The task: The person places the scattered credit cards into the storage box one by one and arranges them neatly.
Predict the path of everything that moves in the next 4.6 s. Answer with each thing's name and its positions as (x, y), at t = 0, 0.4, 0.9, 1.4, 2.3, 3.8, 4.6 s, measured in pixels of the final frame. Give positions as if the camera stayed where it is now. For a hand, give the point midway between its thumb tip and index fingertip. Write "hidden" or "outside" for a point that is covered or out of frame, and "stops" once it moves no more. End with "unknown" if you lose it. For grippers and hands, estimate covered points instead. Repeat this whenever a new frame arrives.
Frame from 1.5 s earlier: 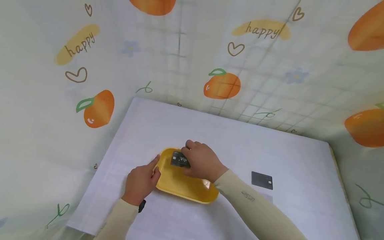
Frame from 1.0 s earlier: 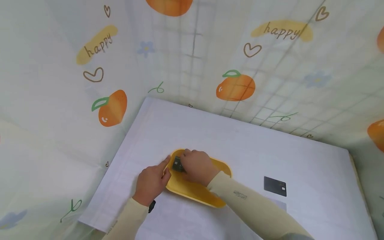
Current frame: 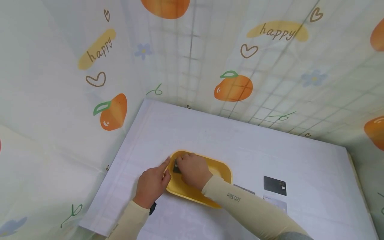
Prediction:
black VIP card: (178, 167) (185, 169) stops
black VIP card: (244, 189) (244, 189) (244, 189) (244, 189) (246, 196) stops
right hand: (195, 165) (205, 163) (245, 164) (267, 187) (261, 199) stops

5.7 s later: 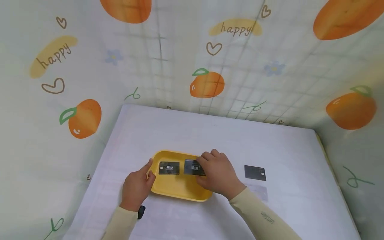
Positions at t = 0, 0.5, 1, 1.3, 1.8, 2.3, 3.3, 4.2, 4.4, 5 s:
right hand: (209, 167) (207, 173) (209, 173) (210, 172) (208, 172) (215, 165) (270, 195) stops

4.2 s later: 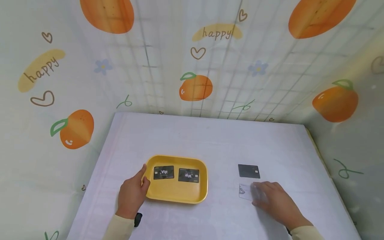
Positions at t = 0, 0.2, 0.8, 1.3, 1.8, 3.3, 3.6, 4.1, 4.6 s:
pale lavender card: (249, 192) (248, 192) (249, 192) (250, 194) (250, 194) (200, 170) (179, 172) (161, 183) (158, 185)
right hand: (262, 190) (262, 190) (262, 193) (262, 194) (262, 194) (214, 170) (195, 172) (180, 182) (176, 184)

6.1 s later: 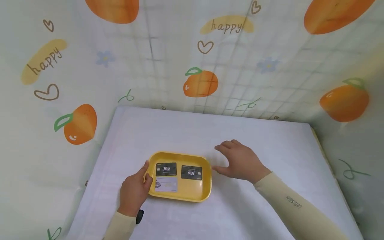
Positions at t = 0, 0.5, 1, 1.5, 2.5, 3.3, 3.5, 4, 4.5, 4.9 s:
plain black chip card: (252, 170) (252, 170) (253, 170) (252, 170) (251, 173) (224, 166) (210, 167) (188, 175) (186, 181) (187, 184)
right hand: (226, 157) (258, 163) (260, 166) (260, 169) (260, 172) (235, 166) (221, 167) (200, 175) (198, 181) (199, 182)

